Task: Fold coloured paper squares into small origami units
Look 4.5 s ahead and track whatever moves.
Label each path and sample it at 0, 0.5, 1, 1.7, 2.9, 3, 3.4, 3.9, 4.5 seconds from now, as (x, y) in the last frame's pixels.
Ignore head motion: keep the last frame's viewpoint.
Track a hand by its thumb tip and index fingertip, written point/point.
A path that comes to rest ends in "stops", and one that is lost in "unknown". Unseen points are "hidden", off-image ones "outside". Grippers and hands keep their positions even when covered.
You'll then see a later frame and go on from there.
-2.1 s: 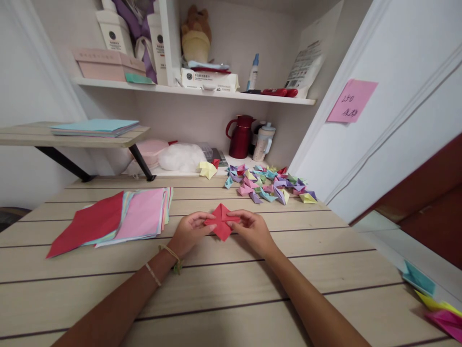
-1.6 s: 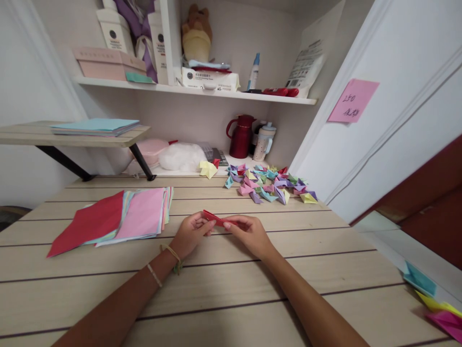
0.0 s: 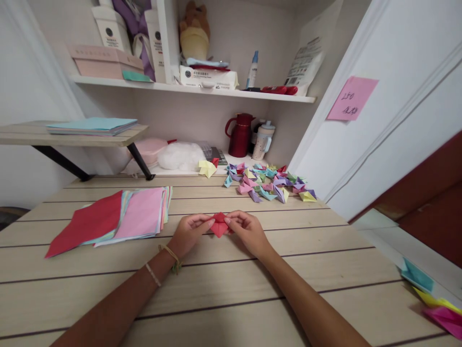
red origami paper: (219, 225) (219, 221) (218, 223) (216, 223) (219, 226) (218, 228) (219, 228) (218, 227) (219, 234)
left hand: (215, 224)/(216, 222) (214, 224)/(218, 219) (213, 221)/(214, 225) (210, 221)/(213, 219) (214, 224)/(213, 213) (215, 225)/(214, 213) (216, 224)/(214, 214) (217, 226)/(220, 229) (218, 230)/(220, 232)
right hand: (228, 220)/(224, 221) (226, 226)/(224, 221) (227, 225)/(225, 222) (226, 227)/(223, 216) (226, 227)/(219, 223) (225, 230)/(219, 224) (229, 227)/(222, 223) (225, 226)/(222, 218) (226, 231)/(223, 232)

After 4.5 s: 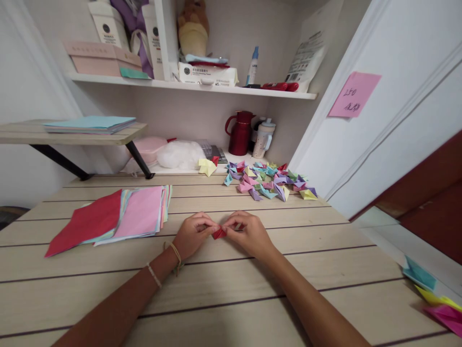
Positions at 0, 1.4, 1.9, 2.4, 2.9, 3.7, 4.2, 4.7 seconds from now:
red origami paper: (219, 233) (216, 221) (212, 213) (234, 201) (247, 192) (267, 178) stops
red origami paper: (88, 221) (88, 221) (88, 221) (88, 221) (88, 221) (80, 229) (84, 222) (202, 211)
left hand: (218, 229)/(220, 231) (216, 223)/(216, 223) (211, 217)/(211, 211) (213, 227)/(209, 206) (214, 226)/(211, 209) (211, 219)/(209, 207) (211, 217)/(208, 206) (202, 209)/(205, 201)
right hand: (226, 230)/(222, 231) (219, 231)/(217, 229) (228, 224)/(223, 221) (244, 209)/(241, 207) (242, 170)/(241, 166) (104, 245)/(115, 238) (120, 219)/(123, 221) (234, 215)/(229, 217)

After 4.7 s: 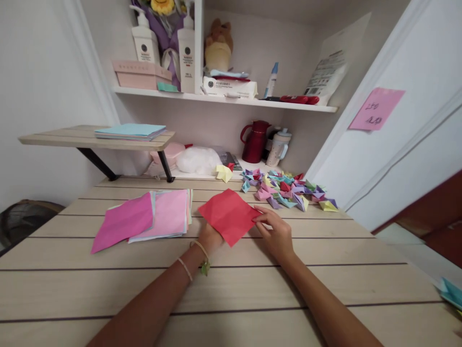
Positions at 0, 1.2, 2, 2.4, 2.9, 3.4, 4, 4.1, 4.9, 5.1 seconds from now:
red origami paper: (229, 215) (232, 210) (236, 212) (243, 204) (242, 218) (240, 212) (246, 220) (247, 222) (245, 235) (243, 235)
left hand: (228, 213)/(229, 205) (232, 216)/(228, 210) (239, 222)/(232, 210) (238, 219)/(235, 216) (239, 226)/(235, 207) (238, 221)/(233, 213) (237, 220)/(234, 218) (237, 220)/(235, 221) (239, 221)/(240, 218) (240, 224)/(236, 215)
right hand: (260, 221)/(255, 222) (248, 232)/(240, 215) (252, 221)/(251, 215) (250, 223)/(247, 221) (247, 233)/(244, 217) (253, 220)/(248, 211) (254, 221)/(251, 214) (253, 223)/(252, 217) (253, 233)/(240, 223) (252, 231)/(242, 222)

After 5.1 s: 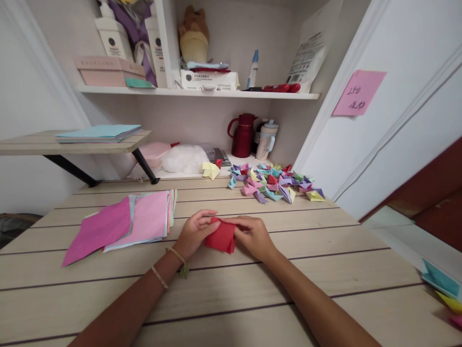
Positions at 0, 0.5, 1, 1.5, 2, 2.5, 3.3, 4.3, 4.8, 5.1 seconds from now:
red origami paper: (221, 235) (227, 223) (225, 224) (220, 219) (222, 224) (223, 226) (222, 226) (224, 229) (222, 222) (223, 219)
left hand: (219, 224)/(217, 215) (219, 227)/(217, 220) (217, 222)/(215, 219) (220, 226)/(218, 218) (218, 223)/(219, 225) (219, 224)/(221, 225) (220, 228)/(216, 221) (220, 225)/(220, 225) (216, 220)/(215, 214) (219, 223)/(217, 221)
right hand: (232, 230)/(221, 222) (235, 218)/(233, 221) (235, 217)/(234, 213) (230, 225)/(225, 220) (229, 225)/(222, 227) (230, 229)/(223, 221) (229, 227)/(226, 221) (232, 221)/(232, 217) stops

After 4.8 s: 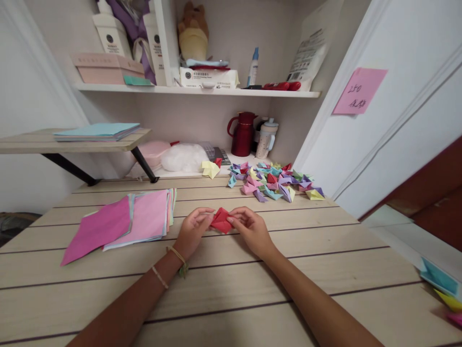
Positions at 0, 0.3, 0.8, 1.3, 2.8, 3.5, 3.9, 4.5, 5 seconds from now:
red origami paper: (222, 221) (223, 218) (225, 225) (221, 224) (223, 230) (221, 222) (220, 229) (219, 232) (216, 226)
left hand: (216, 218)/(214, 213) (218, 221)/(216, 220) (220, 228)/(215, 225) (217, 222)/(215, 218) (220, 227)/(223, 226) (219, 226)/(218, 218) (219, 225)/(222, 222) (218, 225)/(220, 228) (215, 219)/(216, 215)
right hand: (231, 221)/(230, 215) (232, 221)/(231, 215) (231, 222)/(230, 219) (231, 223)/(227, 217) (228, 234)/(220, 220) (231, 227)/(226, 223) (228, 226)/(223, 224) (227, 232)/(224, 232) (225, 229)/(221, 229)

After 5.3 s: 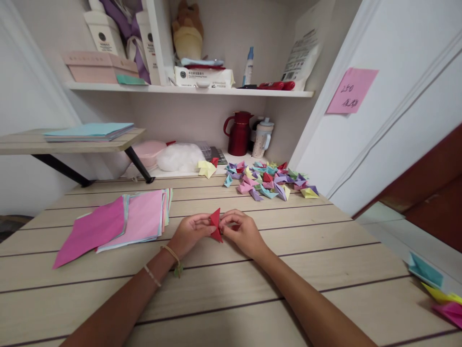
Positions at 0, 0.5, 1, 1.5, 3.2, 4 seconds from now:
red origami paper: (216, 225) (213, 222) (210, 213) (226, 204) hidden hidden
magenta paper square: (92, 230) (92, 230) (92, 230) (92, 230) (185, 214) (206, 211)
left hand: (216, 229)/(217, 219) (214, 224)/(214, 224) (211, 219)/(212, 214) (213, 225)/(209, 208) (200, 212)/(199, 203) (202, 219)/(193, 200)
right hand: (223, 228)/(221, 228) (217, 229)/(218, 222) (227, 225)/(221, 214) (241, 214)/(235, 210) (219, 218)/(212, 215) (231, 216)/(240, 193)

